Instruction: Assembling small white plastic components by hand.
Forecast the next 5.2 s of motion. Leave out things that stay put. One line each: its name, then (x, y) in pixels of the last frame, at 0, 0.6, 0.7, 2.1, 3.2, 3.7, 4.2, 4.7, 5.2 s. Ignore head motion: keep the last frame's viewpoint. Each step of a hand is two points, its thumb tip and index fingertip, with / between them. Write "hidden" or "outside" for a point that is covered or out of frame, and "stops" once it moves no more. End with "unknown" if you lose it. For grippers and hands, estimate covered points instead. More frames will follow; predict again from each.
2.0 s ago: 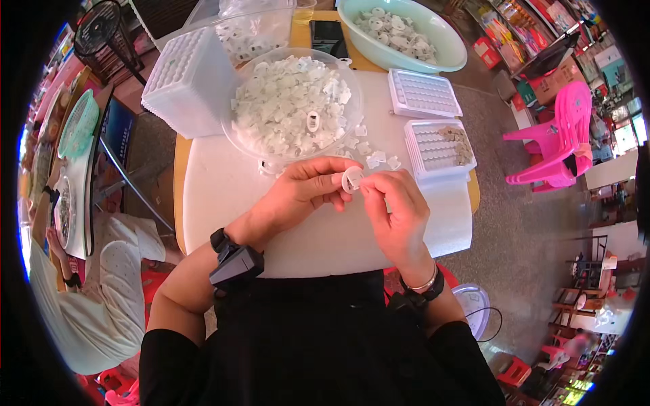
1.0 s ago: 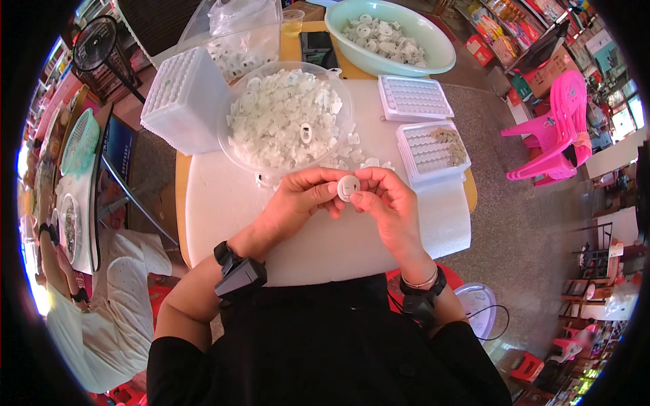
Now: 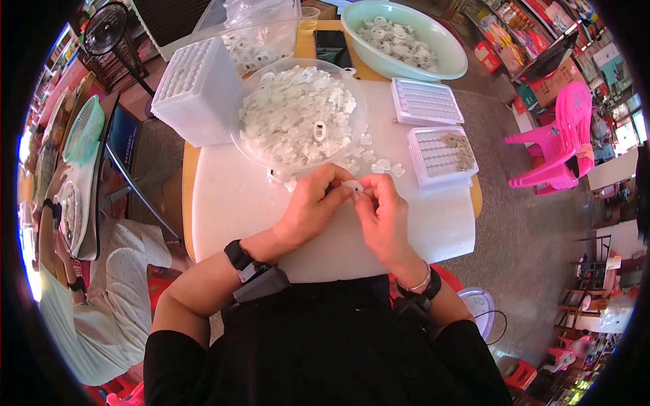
round white plastic housing: (352, 187) (408, 25) (393, 20) hidden hidden hidden hidden hidden hidden
round white plastic housing: (319, 130) (319, 130) (319, 130) (352, 191) (356, 187) (363, 205) (356, 191) (360, 196) (359, 198)
silver button battery: hidden hidden hidden hidden (371, 184) (365, 203) (360, 192) (362, 196) (362, 200)
left hand: (347, 190)/(347, 185) (360, 198)/(366, 191) (361, 198)/(366, 191) (340, 181)/(356, 184) (341, 184)/(359, 177) (354, 198)/(368, 197) (347, 184)/(362, 182) (351, 189)/(363, 187) (354, 192)/(365, 191)
right hand: (358, 195)/(363, 181) (416, 58)/(415, 47) (388, 69)/(386, 60) (452, 154)/(451, 149) (377, 187)/(380, 183) (364, 205)/(372, 192) (370, 194)/(368, 187) (371, 200)/(371, 192) (370, 199)/(371, 195)

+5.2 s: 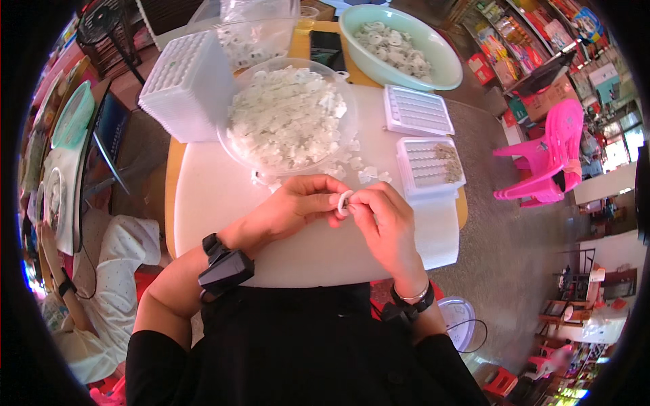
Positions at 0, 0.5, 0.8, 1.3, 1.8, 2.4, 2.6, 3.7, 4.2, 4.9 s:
round white plastic housing: (344, 203) (345, 207) (346, 206) (345, 196) (345, 203) (346, 212) (346, 202) (345, 252) (342, 209) (343, 205)
small translucent plastic cover: hidden hidden hidden hidden hidden hidden hidden (360, 180) (360, 220) (374, 220)
silver button battery: hidden hidden hidden (362, 192) (348, 203) hidden hidden hidden hidden hidden
left hand: (339, 197)/(351, 196) (337, 200)/(349, 198) (337, 199)/(350, 198) (333, 190)/(347, 187) (338, 198)/(349, 196) (341, 207)/(350, 206) (337, 194)/(349, 197) (342, 248)/(353, 248) (332, 201)/(346, 203) (331, 196)/(346, 196)
right hand: (356, 205)/(357, 201) (439, 149)/(440, 146) (439, 153)/(441, 151) (371, 194)/(372, 188) (357, 202)/(357, 194) (352, 210)/(351, 197) (369, 188)/(368, 182) (365, 185)/(368, 183) (374, 215)/(369, 210) (384, 226)/(381, 220)

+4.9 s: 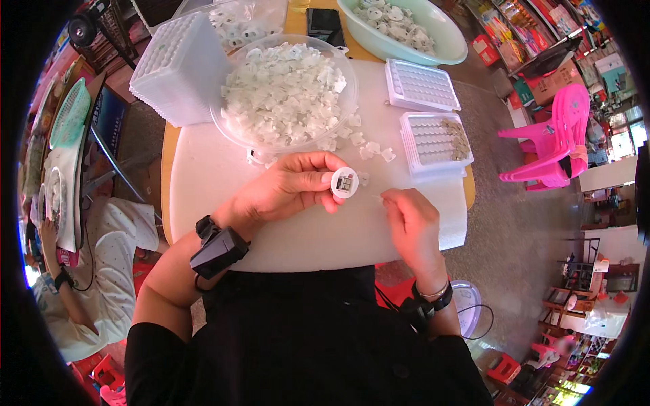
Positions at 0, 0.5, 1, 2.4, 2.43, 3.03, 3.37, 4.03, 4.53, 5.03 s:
round white plastic housing: (344, 183) (346, 180) (344, 165) (346, 183) (345, 182) (350, 173) (344, 173) (337, 167) (341, 171) (343, 171)
small translucent plastic cover: (378, 199) (352, 178) (360, 175) (348, 182) (348, 182) (350, 172) hidden hidden hidden hidden
left hand: (331, 173)/(347, 173) (335, 172)/(351, 171) (331, 167)/(349, 155) (334, 172)/(352, 184) (334, 172)/(352, 185) (338, 171)/(349, 166) (336, 172)/(343, 165) (329, 166)/(333, 162) (334, 175)/(336, 165) (333, 174)/(334, 167)
right hand: (388, 206)/(386, 199) (366, 189)/(363, 179) (374, 185)/(372, 175) (361, 190)/(358, 179) (360, 190)/(357, 178) (359, 183)/(357, 168) (351, 182)/(357, 163) (342, 173)/(346, 163) (348, 177)/(347, 163) (349, 178)/(352, 164)

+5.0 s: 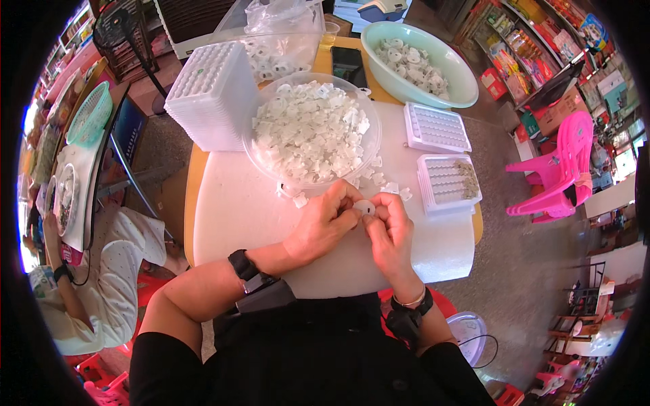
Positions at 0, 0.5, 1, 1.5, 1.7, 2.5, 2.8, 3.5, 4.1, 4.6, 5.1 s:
round white plastic housing: (364, 209) (367, 203) (365, 206) (366, 207) (396, 171) hidden hidden hidden hidden hidden hidden
round white plastic housing: hidden hidden hidden hidden hidden (281, 151) (355, 166) (380, 200) (359, 198) (358, 198) (365, 205)
left hand: (355, 211)/(356, 205) (358, 212)/(360, 199) (357, 211)/(355, 198) (357, 198)/(360, 196) (359, 202)/(365, 200) (371, 225)/(377, 212) (359, 197)/(367, 205) (364, 203)/(365, 212) (347, 193)/(365, 196) (341, 186)/(366, 189) (349, 195)/(371, 196)
right hand: (368, 216)/(372, 203) (369, 209)/(368, 197) (372, 211)/(370, 201) (371, 213)/(373, 201) (404, 175)/(405, 165) (285, 154)/(282, 143) (363, 167)/(357, 156) (393, 200)/(388, 191) (430, 191)/(428, 190) (470, 166)/(469, 160) (459, 176)/(456, 171)

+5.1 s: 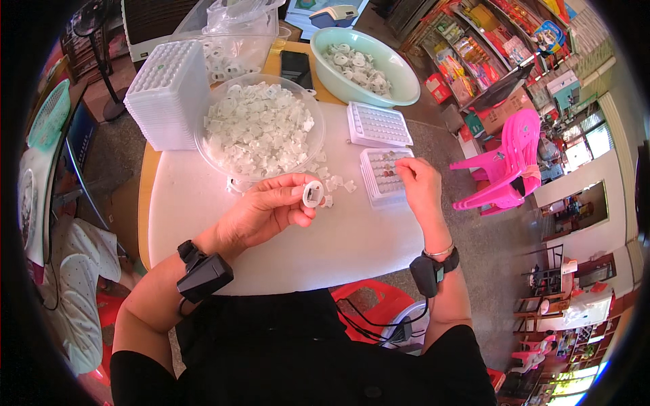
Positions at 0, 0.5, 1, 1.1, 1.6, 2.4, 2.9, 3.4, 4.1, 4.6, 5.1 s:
round white plastic housing: (313, 194) (318, 196) (318, 202) (313, 204) (321, 213) (319, 219) (320, 217) (322, 207) (321, 212) (320, 207) (318, 212)
silver button battery: hidden hidden hidden hidden hidden hidden hidden (340, 203) (326, 212) (325, 207) (320, 213)
left hand: (297, 184)/(319, 185) (305, 190)/(322, 188) (307, 200)/(327, 194) (306, 201)/(324, 197) (311, 206)/(326, 204) (313, 219)/(325, 218) (310, 212)/(324, 210) (313, 203)/(325, 203) (314, 207)/(327, 209) (314, 203)/(327, 204) (312, 211)/(323, 209)
right hand: (402, 167)/(400, 163) (375, 182)/(374, 178) (332, 204)/(333, 199) (328, 205)/(328, 199) (329, 215)/(334, 210) (334, 221)/(334, 206) (389, 172)/(391, 169) (345, 208)/(348, 201) (333, 214)/(333, 207) (331, 210)/(333, 203) (328, 212)/(330, 206)

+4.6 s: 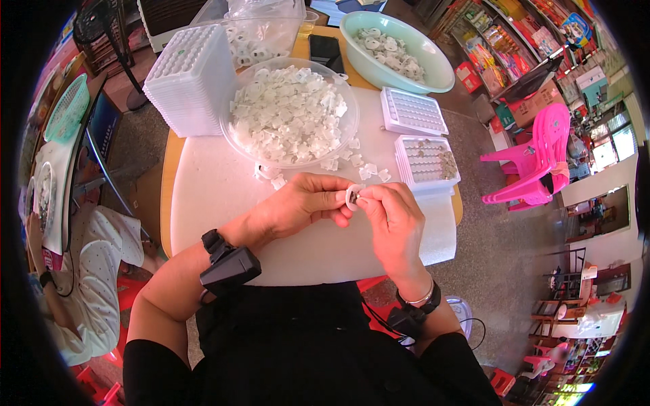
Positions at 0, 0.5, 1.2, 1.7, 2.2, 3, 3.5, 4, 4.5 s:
round white plastic housing: (352, 197) (351, 202) (344, 209) (342, 201) (341, 194) (341, 191) (337, 195) (344, 187) (341, 182)
left hand: (346, 193)/(359, 194) (344, 201)/(355, 199) (341, 205)/(353, 205) (336, 199)/(349, 197) (336, 186)/(347, 186) (335, 185)/(344, 183) (326, 174)/(342, 190) (336, 187)/(348, 181) (329, 181)/(344, 177)
right hand: (364, 200)/(366, 194) (361, 203)/(363, 196) (356, 207)/(354, 196) (352, 204)/(352, 191) (347, 203)/(355, 190) (342, 201)/(352, 190) (353, 187)/(353, 187) (362, 189)/(360, 192) (369, 193)/(370, 184)

